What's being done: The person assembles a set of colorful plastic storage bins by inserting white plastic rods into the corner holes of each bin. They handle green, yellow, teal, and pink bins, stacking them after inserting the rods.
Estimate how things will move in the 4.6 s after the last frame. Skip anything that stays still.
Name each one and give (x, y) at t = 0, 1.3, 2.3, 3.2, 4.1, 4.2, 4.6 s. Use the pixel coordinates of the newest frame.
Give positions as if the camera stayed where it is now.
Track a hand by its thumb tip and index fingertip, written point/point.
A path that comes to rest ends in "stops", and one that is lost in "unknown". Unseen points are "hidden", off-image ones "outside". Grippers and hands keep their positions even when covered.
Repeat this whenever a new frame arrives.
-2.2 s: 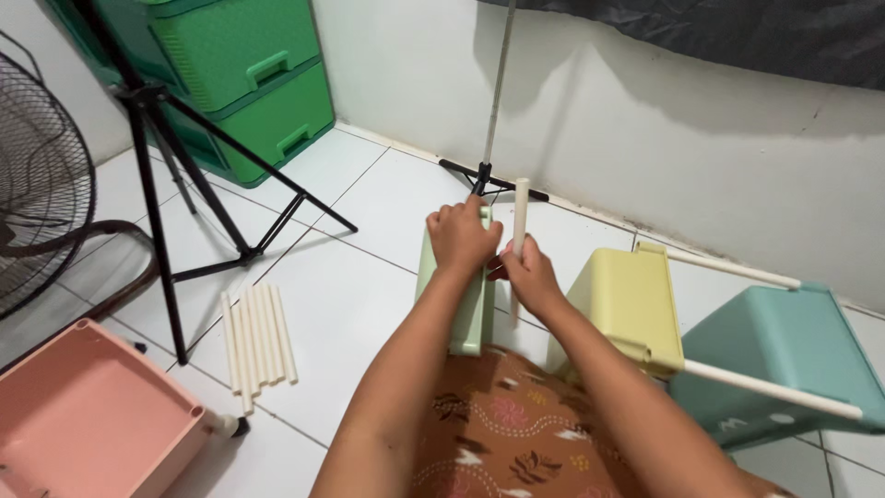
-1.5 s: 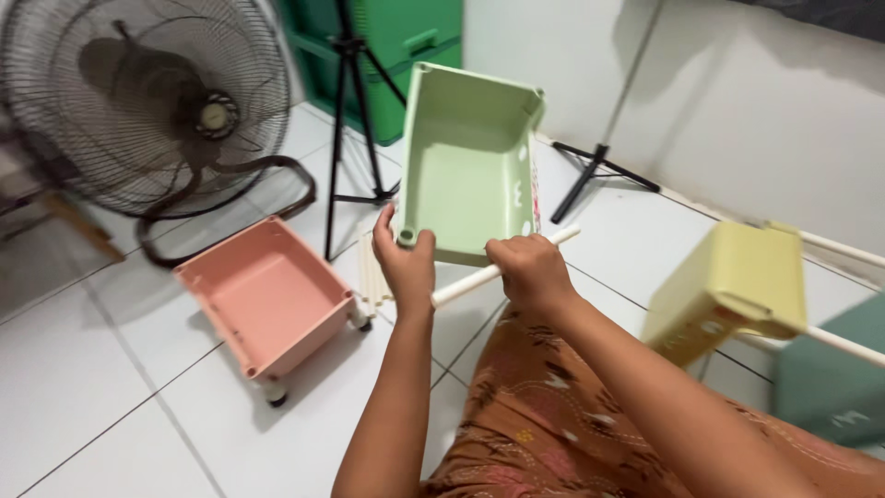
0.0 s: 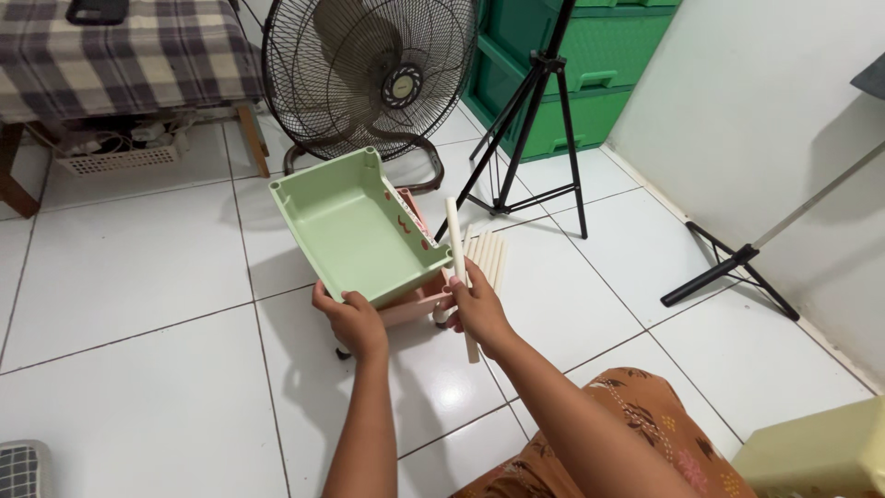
light green plastic bin: (359, 228) (341, 266) stops
white plastic rod: (462, 279) (484, 258) (489, 271) stops
yellow plastic bin: (819, 459) (819, 459) (819, 459) (819, 459) (789, 346) (782, 335) (813, 341)
left hand: (345, 295)/(322, 284) (493, 300)/(487, 279) (598, 300)/(600, 282) outside (851, 387)/(862, 376) (839, 366)/(846, 357) (869, 375)/(875, 365)
right hand: (458, 284)/(457, 265) (517, 297)/(516, 290) (603, 294)/(596, 280) outside (847, 400)/(830, 385) (823, 391)/(829, 362) (846, 405)/(863, 375)

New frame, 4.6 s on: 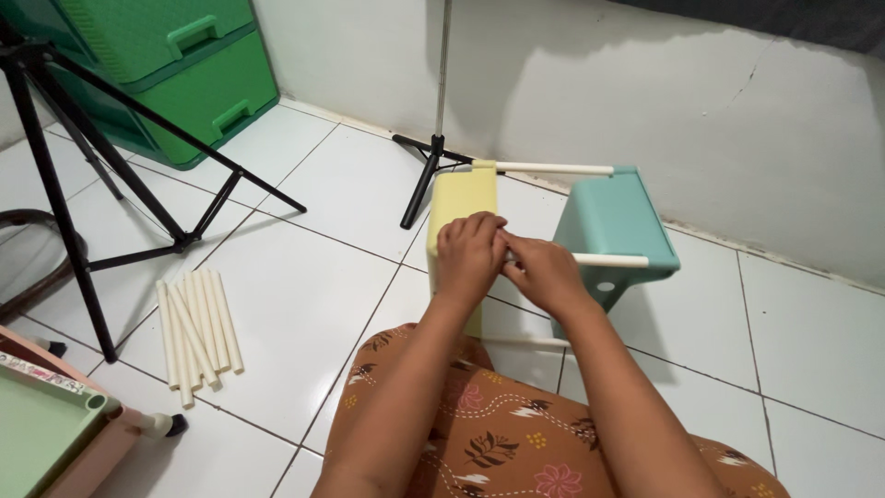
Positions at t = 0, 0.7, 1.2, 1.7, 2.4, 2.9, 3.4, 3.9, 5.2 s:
white plastic rod: (578, 259) (583, 267) (566, 265) (533, 259) (516, 254) (518, 256) (523, 255) (527, 263) (539, 257)
yellow plastic bin: (462, 228) (464, 223) (468, 223) (444, 231) stops
teal plastic bin: (615, 242) (615, 242) (602, 258) (589, 256) (582, 261) stops
left hand: (500, 235)/(501, 224) (501, 233)/(504, 223) (499, 236)/(505, 223) (568, 273)/(566, 255) (582, 276)/(557, 257) (582, 282)/(575, 246) (588, 276)/(573, 260) (577, 284)/(574, 262) (471, 248)/(460, 232)
right hand: (501, 267)/(500, 235) (501, 267)/(502, 242) (588, 252)/(598, 231) (608, 272)/(613, 252) (590, 278)/(589, 262) (591, 279)/(590, 263) (596, 277)/(595, 263) stops

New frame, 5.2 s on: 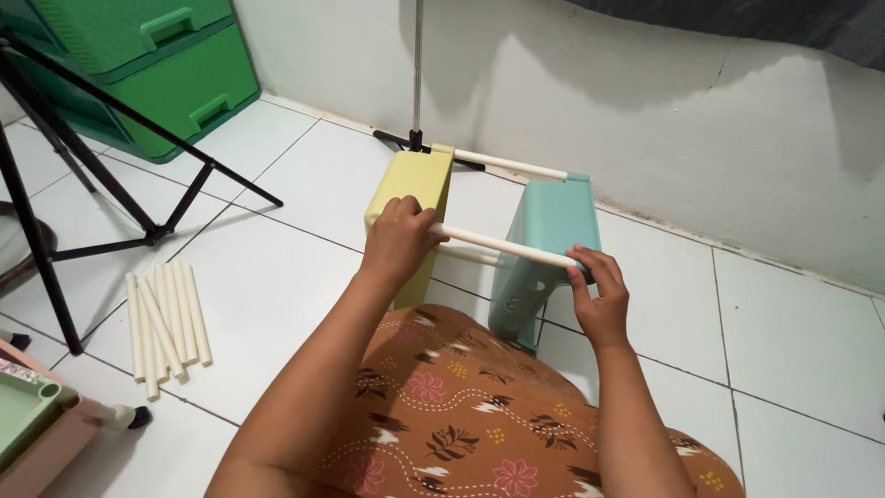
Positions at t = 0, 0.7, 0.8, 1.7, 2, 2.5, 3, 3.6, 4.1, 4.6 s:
white plastic rod: (509, 248) (499, 247) (499, 246) (490, 247) (482, 250) (476, 248) (476, 251) (473, 261) (451, 228) (290, 210)
left hand: (442, 240)/(431, 223) (538, 266)/(523, 245) (540, 262)/(520, 245) (536, 265)/(516, 254) (530, 276)/(517, 257) (526, 271)/(510, 271) (524, 280)/(502, 268) (514, 272)/(498, 267) (471, 250)/(485, 242) (298, 267)/(313, 238)
right hand: (569, 267)/(569, 254) (559, 269)/(565, 253) (559, 270)/(566, 254) (550, 272)/(563, 264) (537, 278)/(541, 265) (531, 279)/(539, 266) (529, 284)/(541, 270) (538, 283)/(551, 270) (522, 281)/(537, 252) (318, 288)/(314, 261)

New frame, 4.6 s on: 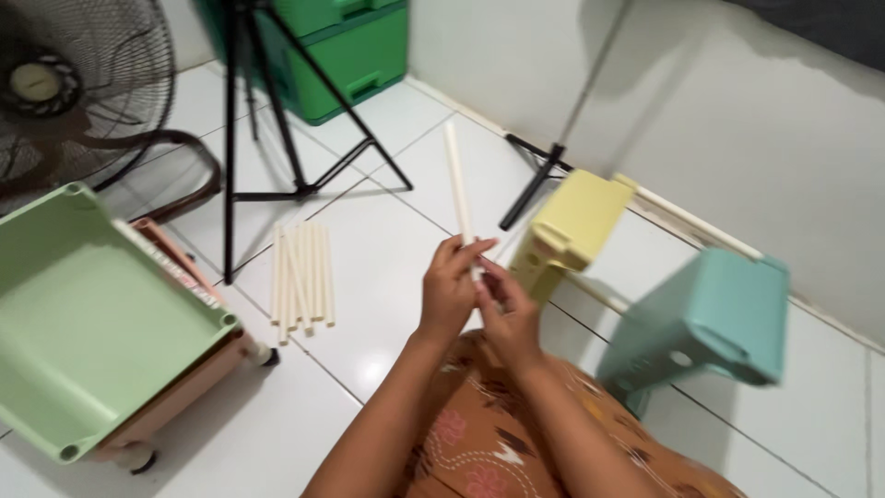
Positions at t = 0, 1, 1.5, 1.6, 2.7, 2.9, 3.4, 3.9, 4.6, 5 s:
white plastic rod: (462, 205) (343, 270) stops
white plastic rod: (698, 224) (698, 224) (698, 224) (698, 224) (698, 224) (698, 224) (665, 223) (658, 222) (654, 225) (638, 222)
yellow plastic bin: (570, 232) (570, 232) (570, 232) (570, 232) (552, 245) (530, 251) stops
teal plastic bin: (705, 321) (705, 321) (705, 321) (705, 321) (681, 331) (665, 320) (662, 333) (660, 332) (653, 333) (668, 330)
left hand: (468, 265)/(491, 242) (351, 291)/(341, 275) (361, 285)/(355, 273) (364, 287)/(360, 275) (574, 289)/(586, 254) (559, 298)/(562, 266) (694, 253)/(689, 234) (725, 252)/(707, 248) (728, 253)/(701, 250) (688, 250)/(677, 238)
right hand: (477, 288)/(479, 262) (365, 306)/(356, 289) (374, 299)/(366, 281) (375, 295)/(367, 274) (661, 325)/(709, 302) (668, 310)/(703, 303) (709, 270)/(731, 250) (712, 272)/(739, 254) (710, 272)/(739, 257) (697, 253)/(695, 238)

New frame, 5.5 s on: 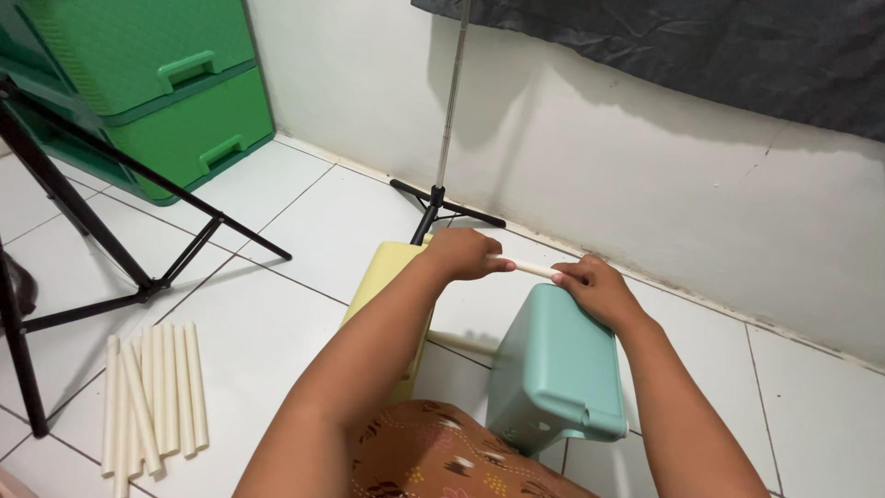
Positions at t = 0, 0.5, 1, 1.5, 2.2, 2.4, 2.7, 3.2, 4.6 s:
yellow plastic bin: (384, 304) (384, 304) (384, 304) (394, 320) stops
left hand: (515, 268)/(492, 265) (511, 264)/(496, 261) (505, 263)/(484, 267) (484, 259)/(464, 243) (478, 254)/(458, 250) stops
right hand: (554, 277)/(554, 271) (560, 279)/(565, 277) (559, 282)/(565, 277) (545, 276)/(567, 275) (519, 266)/(515, 252) (520, 269)/(515, 256) (518, 269)/(518, 256) (517, 271)/(519, 258) (517, 274)/(530, 265)

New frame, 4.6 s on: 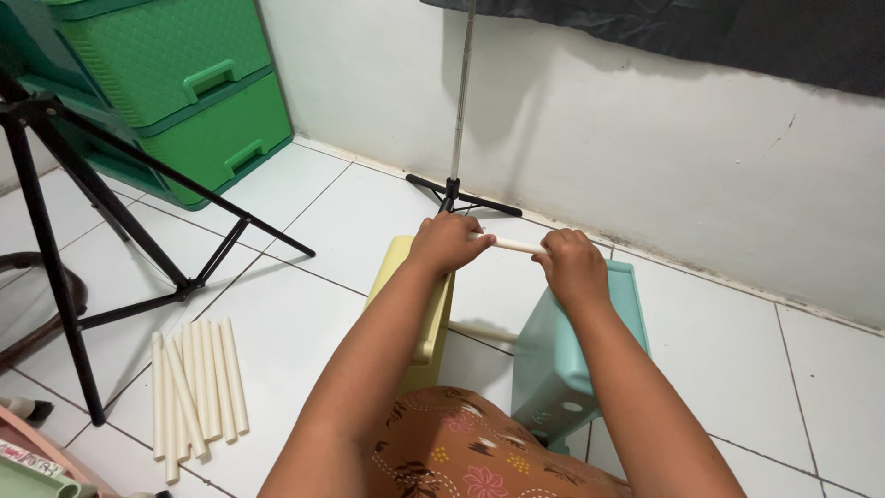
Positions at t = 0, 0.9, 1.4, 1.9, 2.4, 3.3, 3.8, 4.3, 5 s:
left hand: (494, 240)/(478, 239) (493, 241)/(479, 241) (447, 210)/(437, 234) (450, 209)/(448, 241) (455, 210)/(451, 241) (453, 214)/(449, 243) (449, 212)/(447, 240) (448, 215)/(448, 241) (444, 190)/(451, 212)
right hand: (535, 260)/(547, 250) (516, 258)/(520, 243) (494, 257)/(495, 235) (462, 243)/(469, 233) (465, 239)/(472, 233) (464, 236)/(477, 239) (462, 237)/(474, 230) (463, 233)/(464, 222) (472, 237)/(459, 202)

